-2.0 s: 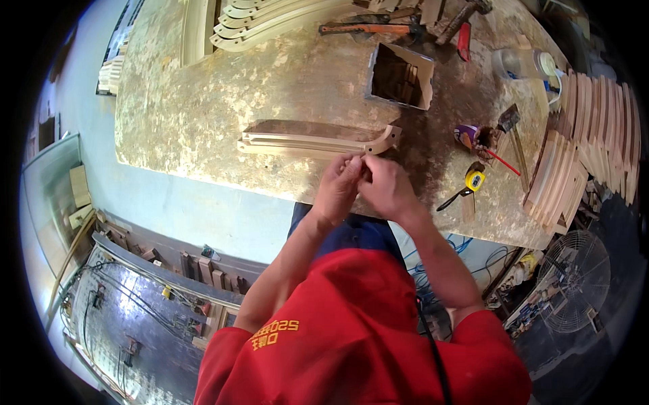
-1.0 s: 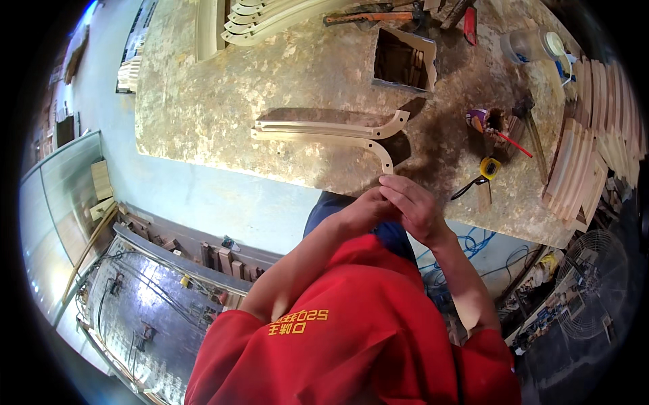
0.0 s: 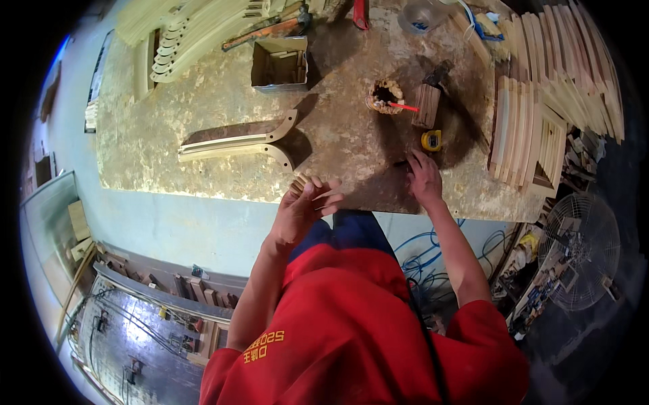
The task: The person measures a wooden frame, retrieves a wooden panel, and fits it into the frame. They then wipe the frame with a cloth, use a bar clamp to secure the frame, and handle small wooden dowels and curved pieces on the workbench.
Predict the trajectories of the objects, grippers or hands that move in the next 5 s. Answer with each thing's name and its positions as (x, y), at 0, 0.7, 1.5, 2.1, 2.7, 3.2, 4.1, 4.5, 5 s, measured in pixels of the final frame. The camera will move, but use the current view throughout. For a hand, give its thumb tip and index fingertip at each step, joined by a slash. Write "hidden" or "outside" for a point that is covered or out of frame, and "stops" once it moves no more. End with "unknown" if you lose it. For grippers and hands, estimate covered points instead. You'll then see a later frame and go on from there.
bunch of small wooden dowels: (300, 184) (332, 191) (316, 176) (322, 177) (327, 170) (333, 165) (335, 157) (334, 158) (328, 157)
red-handled glue stick: (400, 106) (400, 106) (400, 106) (414, 97) (436, 114) (424, 106) (446, 137) (409, 154) (405, 146)
left hand: (310, 182)/(321, 184) (346, 191)/(360, 191) (328, 173)/(340, 180) (332, 178)/(342, 186) (336, 171)/(346, 180) (342, 166)/(349, 175) (346, 161)/(348, 165) (341, 164)/(346, 164) (336, 156)/(340, 166)
right hand: (413, 172)/(414, 156) (344, 200)/(330, 178) (387, 160)/(396, 140) (413, 98)/(418, 98) (447, 120)/(448, 117) (423, 106)/(423, 104) (485, 140)/(477, 143) (453, 147)/(447, 152) (447, 149)/(440, 142)

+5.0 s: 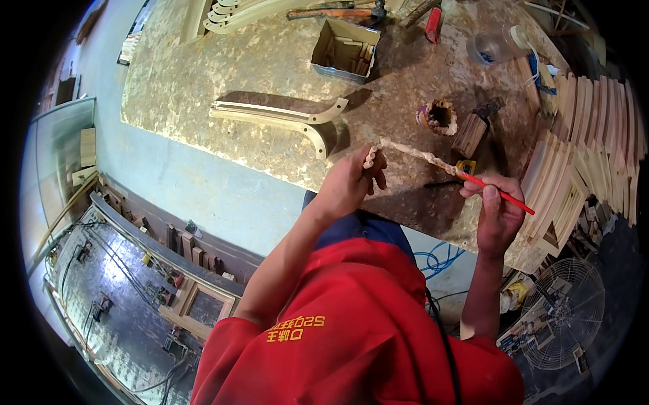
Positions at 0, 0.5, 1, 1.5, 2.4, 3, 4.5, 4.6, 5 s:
bunch of small wooden dowels: (371, 157) (370, 151) (372, 152) (378, 157) (298, 189) (283, 180) (285, 175) stops
red-handled glue stick: (457, 173) (447, 185) (454, 180) (478, 143) (477, 133) stops
left hand: (381, 159)/(380, 169) (379, 156)/(381, 164) (385, 155)/(385, 166) (394, 164)/(396, 174) (306, 186)/(324, 185) (288, 176)/(303, 181) (293, 172)/(311, 174) (292, 171)/(310, 173) (287, 170)/(305, 174)
right hand: (490, 188)/(485, 178) (477, 204)/(476, 196) (477, 207)/(478, 198) (489, 156)/(493, 151) (326, 119)/(326, 117) (327, 119)/(332, 119) (351, 109)/(350, 107) (351, 109)/(350, 107) (355, 107)/(358, 105)

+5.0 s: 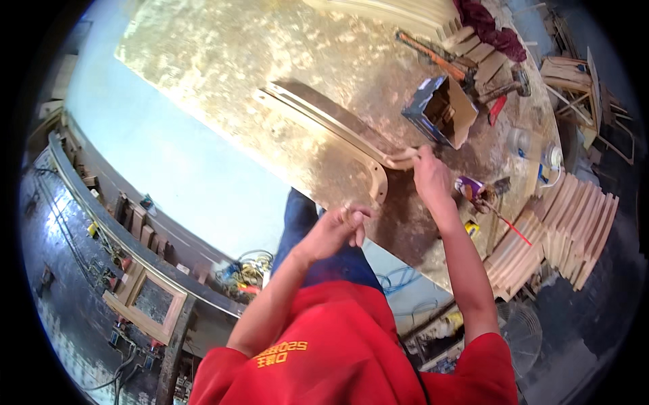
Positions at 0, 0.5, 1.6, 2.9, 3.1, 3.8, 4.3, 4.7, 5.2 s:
bunch of small wooden dowels: (346, 213) (363, 238) (360, 235) hidden hidden hidden hidden hidden hidden
square-headed hammer with wooden handle: (497, 213) (497, 213) (497, 213) (497, 213) (497, 213) (476, 287) (414, 224) (417, 230) (416, 217)
left hand: (361, 214)/(372, 219) (381, 244)/(388, 248) (370, 239)/(370, 234) (335, 183)/(340, 170) (349, 151)/(363, 130) (351, 153)/(358, 134) (353, 147)/(361, 131) stops
right hand: (420, 160)/(421, 158) (391, 203)/(389, 195) (364, 242)/(368, 236) (412, 224)/(418, 219) (478, 239)/(483, 235) (476, 277)/(471, 279) (406, 230)/(409, 224) (405, 225)/(407, 220) (406, 216)/(408, 207)

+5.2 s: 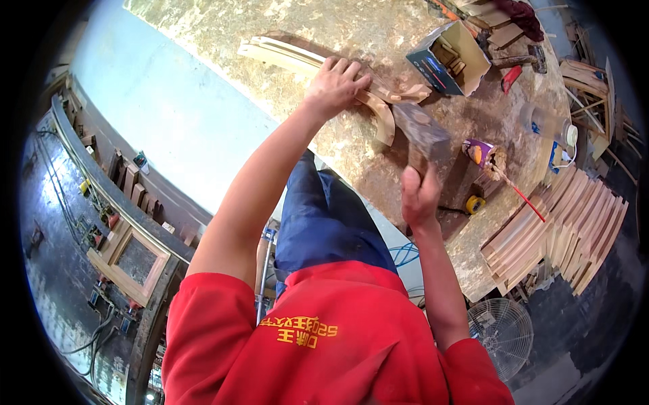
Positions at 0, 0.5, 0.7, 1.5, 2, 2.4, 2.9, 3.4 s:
square-headed hammer with wooden handle: (419, 164) (407, 150) (407, 149) (424, 135) (440, 137) (464, 252) (522, 226) (522, 226)
left hand: (355, 95)/(363, 78) (358, 95)/(364, 76) (359, 96)/(363, 77) (353, 91)/(361, 78) (354, 93)/(359, 78) (324, 89)/(344, 64) (605, 329)/(584, 334) (604, 353)/(590, 343)
right hand: (406, 166)/(409, 159) (396, 155)/(401, 153) (406, 157)/(408, 153) (418, 139)/(420, 141) (429, 137)/(429, 140) (449, 245)/(448, 248) (504, 213)/(512, 212) (558, 127)/(567, 118)

